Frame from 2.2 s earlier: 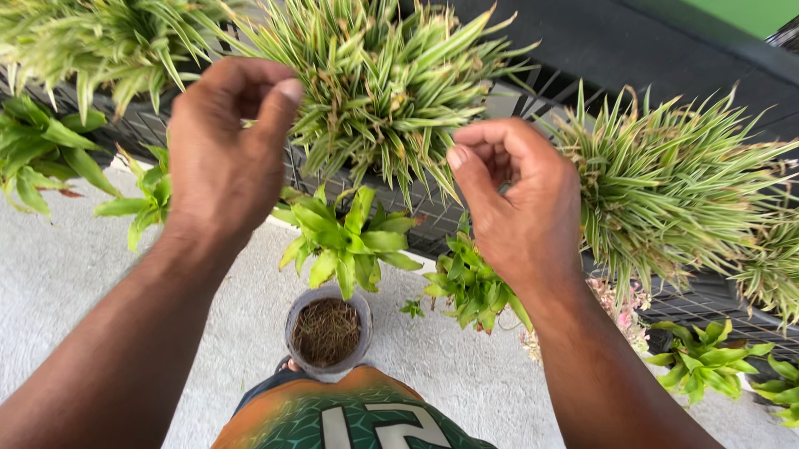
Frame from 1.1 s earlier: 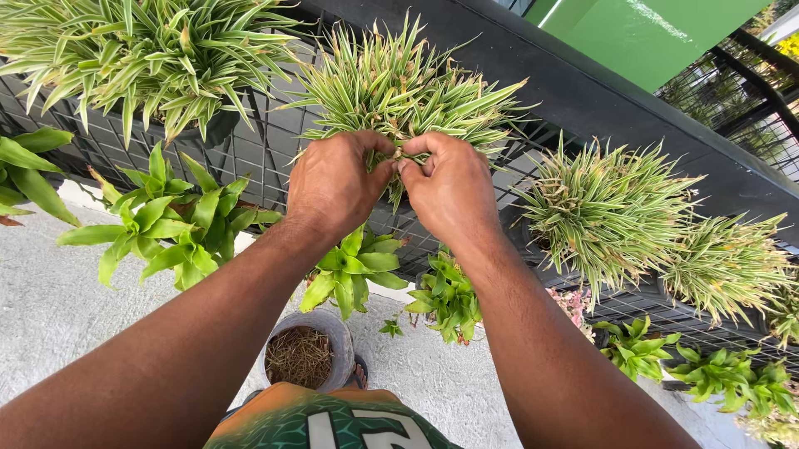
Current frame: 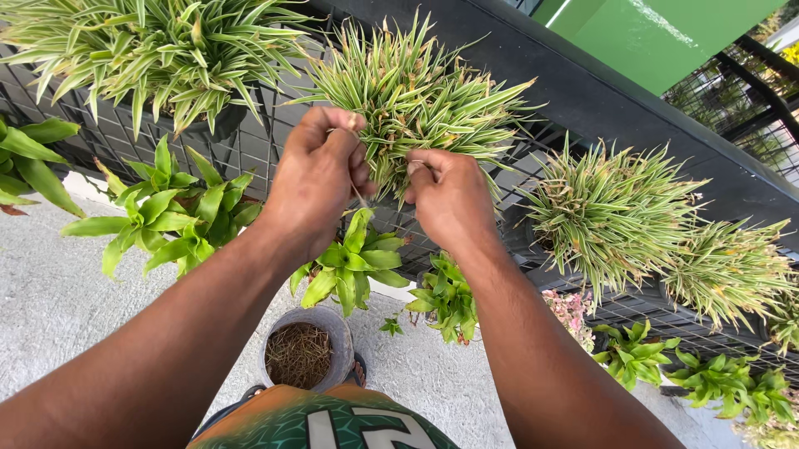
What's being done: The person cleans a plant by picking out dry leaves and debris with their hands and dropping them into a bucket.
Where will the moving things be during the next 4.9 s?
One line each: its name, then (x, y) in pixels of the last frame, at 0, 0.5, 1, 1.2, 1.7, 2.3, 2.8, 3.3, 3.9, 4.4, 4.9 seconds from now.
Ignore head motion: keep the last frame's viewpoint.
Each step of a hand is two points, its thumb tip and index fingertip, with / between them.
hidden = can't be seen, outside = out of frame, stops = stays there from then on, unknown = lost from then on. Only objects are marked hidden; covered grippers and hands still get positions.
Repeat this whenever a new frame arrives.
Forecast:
bunch of dry leaves: (358, 190) (364, 168) (369, 150) (369, 149) (368, 148) (367, 146) hidden hidden (334, 190) (326, 207) (327, 204)
left hand: (359, 126)/(362, 125) (388, 177)/(369, 173) (378, 157)/(375, 154) (384, 166)/(380, 154) (396, 168)/(375, 165) (378, 163)/(381, 154) (391, 159)/(377, 160) (368, 167)/(361, 172) (343, 145)/(347, 164) (344, 158)/(342, 180) (346, 162)/(346, 187)
right hand: (412, 163)/(403, 155) (409, 163)/(408, 164) (406, 163)/(404, 165) (408, 161)/(406, 164) (411, 166)/(409, 169) (414, 168)/(410, 174) (415, 166)/(411, 172) (397, 164)/(395, 166) (396, 157)/(395, 165) (387, 153)/(399, 163) (401, 182)/(406, 178)

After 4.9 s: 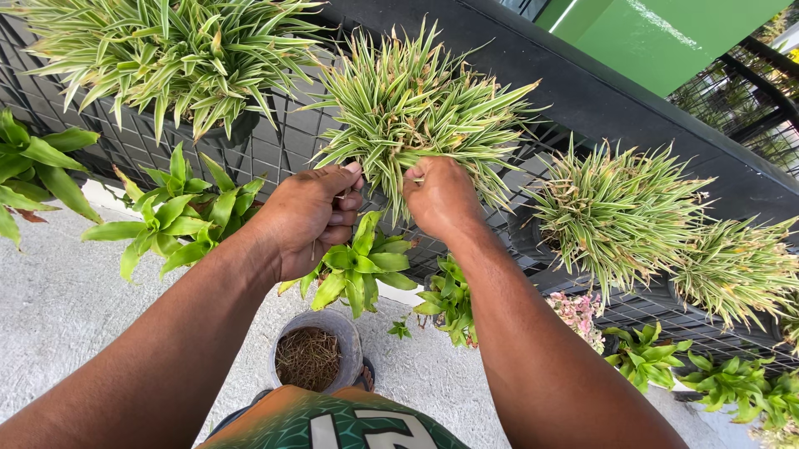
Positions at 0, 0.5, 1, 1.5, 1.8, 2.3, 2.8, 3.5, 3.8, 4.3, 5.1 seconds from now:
bunch of dry leaves: (335, 206) (361, 219) (345, 212) (350, 247) (348, 246) (338, 243) (347, 246) (358, 221) hidden hidden hidden
left hand: (354, 165)/(353, 189) (369, 191)/(375, 207) (358, 168)/(358, 178) (366, 180)/(370, 194) (366, 182)/(372, 194) (357, 183)/(362, 196) (364, 185)/(371, 201) (363, 169)/(365, 180) (387, 163)/(401, 176) (375, 149)/(373, 125) (371, 159)/(367, 142)
right hand: (407, 185)/(411, 181) (397, 204)/(398, 207) (384, 186)/(383, 184) (382, 155)/(407, 139) (381, 151)/(404, 129) (412, 160)/(413, 167) (419, 161)/(420, 167) (367, 238)/(368, 236) (407, 147)/(402, 140) (396, 146)/(402, 137) (403, 162)/(408, 167)

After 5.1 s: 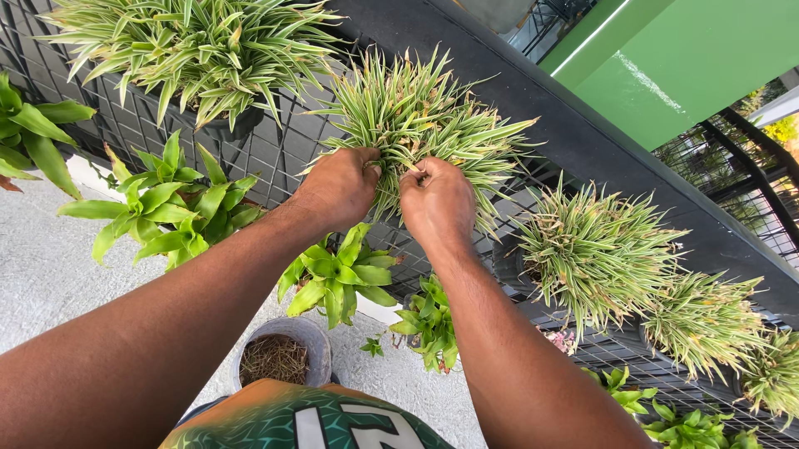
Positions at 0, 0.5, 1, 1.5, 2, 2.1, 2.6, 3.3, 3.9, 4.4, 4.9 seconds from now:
bunch of dry leaves: hidden (371, 169) (373, 190) (375, 161) (377, 136) (372, 132) (338, 160) (329, 230) (298, 331) (285, 375) hidden
left hand: (376, 170)/(374, 155) (378, 172)/(379, 158) (371, 165)/(379, 193) (399, 149)/(383, 157) (388, 142)/(377, 145) (385, 137)/(374, 139) (344, 139)/(347, 153) (330, 219)/(329, 233) (327, 326)/(341, 331) (292, 338)/(296, 342) (290, 327)/(291, 342)
right hand: (406, 177)/(410, 183) (426, 167)/(425, 167) (386, 206)/(383, 198) (411, 179)/(415, 175) (413, 186)/(413, 191) (413, 188)/(412, 194) (395, 162)/(417, 155) (424, 216)/(421, 220) (336, 358)/(333, 340) (389, 408)/(388, 396) (413, 367)/(407, 364)

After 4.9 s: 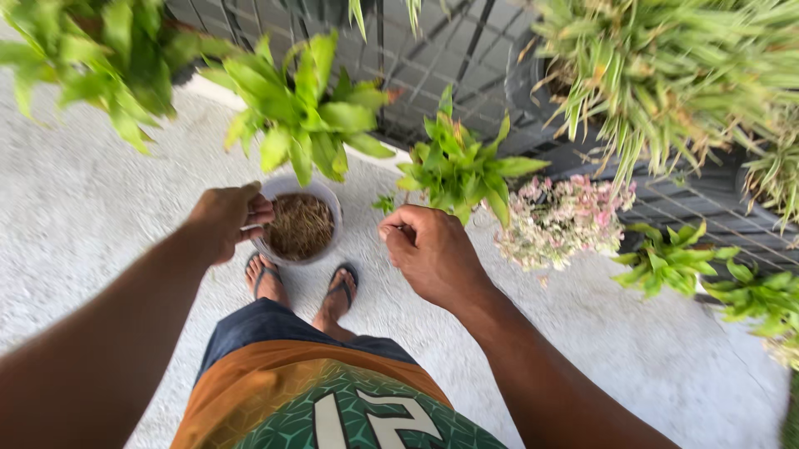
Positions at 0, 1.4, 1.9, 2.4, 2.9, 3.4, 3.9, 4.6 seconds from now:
left hand: (258, 185)/(264, 203) outside outside outside outside outside outside outside
right hand: (383, 230)/(379, 227) outside outside outside outside outside outside outside

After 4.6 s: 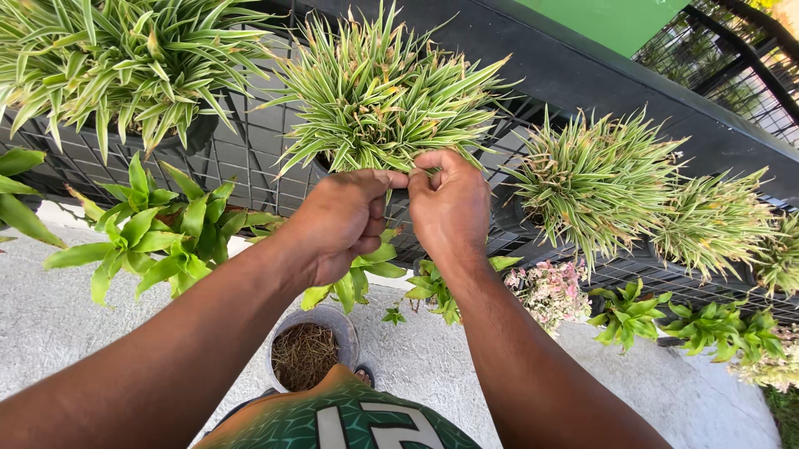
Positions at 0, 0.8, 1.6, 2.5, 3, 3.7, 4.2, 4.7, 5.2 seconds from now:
bunch of dry leaves: hidden hidden hidden hidden hidden (403, 202) (378, 225) (349, 252) (335, 257)
left hand: (385, 183)/(408, 184) (375, 178)/(371, 145) (358, 164)/(360, 157) (364, 176)/(371, 176) (365, 177)/(370, 179) (365, 179)/(373, 184) (381, 205)/(383, 249) (352, 203)/(351, 230) (348, 204)/(345, 234)
right hand: (415, 172)/(419, 164) (397, 172)/(408, 145) (396, 153)/(380, 166) (395, 149)/(397, 162) (395, 155)/(394, 165) (413, 183)/(415, 191) (372, 240)/(362, 241) (409, 192)/(407, 194) (407, 173)/(406, 182)

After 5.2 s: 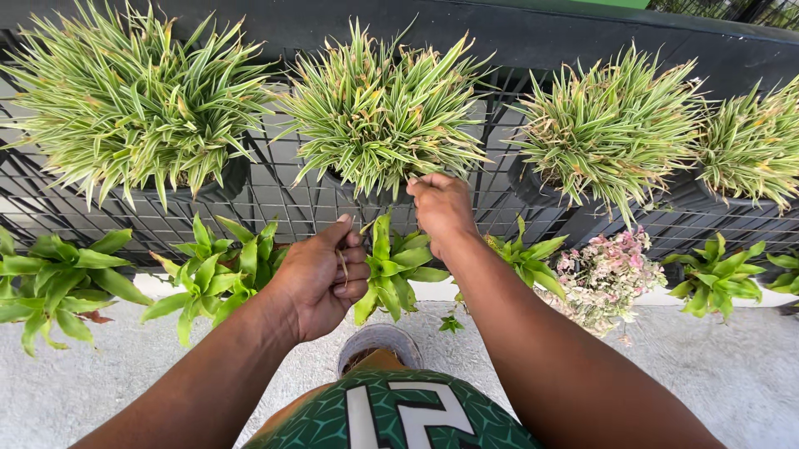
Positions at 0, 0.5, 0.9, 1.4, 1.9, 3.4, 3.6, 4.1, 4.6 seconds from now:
bunch of dry leaves: (343, 266) (361, 257) (364, 259) (364, 285) (385, 349) hidden hidden hidden hidden
thin dry leaf strip: (413, 178) (406, 183) (393, 168) (392, 232) hidden hidden hidden hidden hidden
left hand: (348, 218)/(348, 244) (355, 209)/(359, 233) (360, 210)/(363, 234) (359, 245)/(362, 264) (388, 354)/(395, 358) (399, 155)/(411, 144) (405, 160)/(399, 162) (407, 154)/(392, 164) (402, 175)/(400, 156)
right hand: (407, 181)/(409, 190) (399, 192)/(402, 203) (392, 169)/(398, 188) (400, 239)/(405, 251) (385, 358)/(385, 371) (439, 165)/(439, 162) (439, 169)/(443, 172) (434, 175)/(431, 177) (425, 171)/(424, 170)

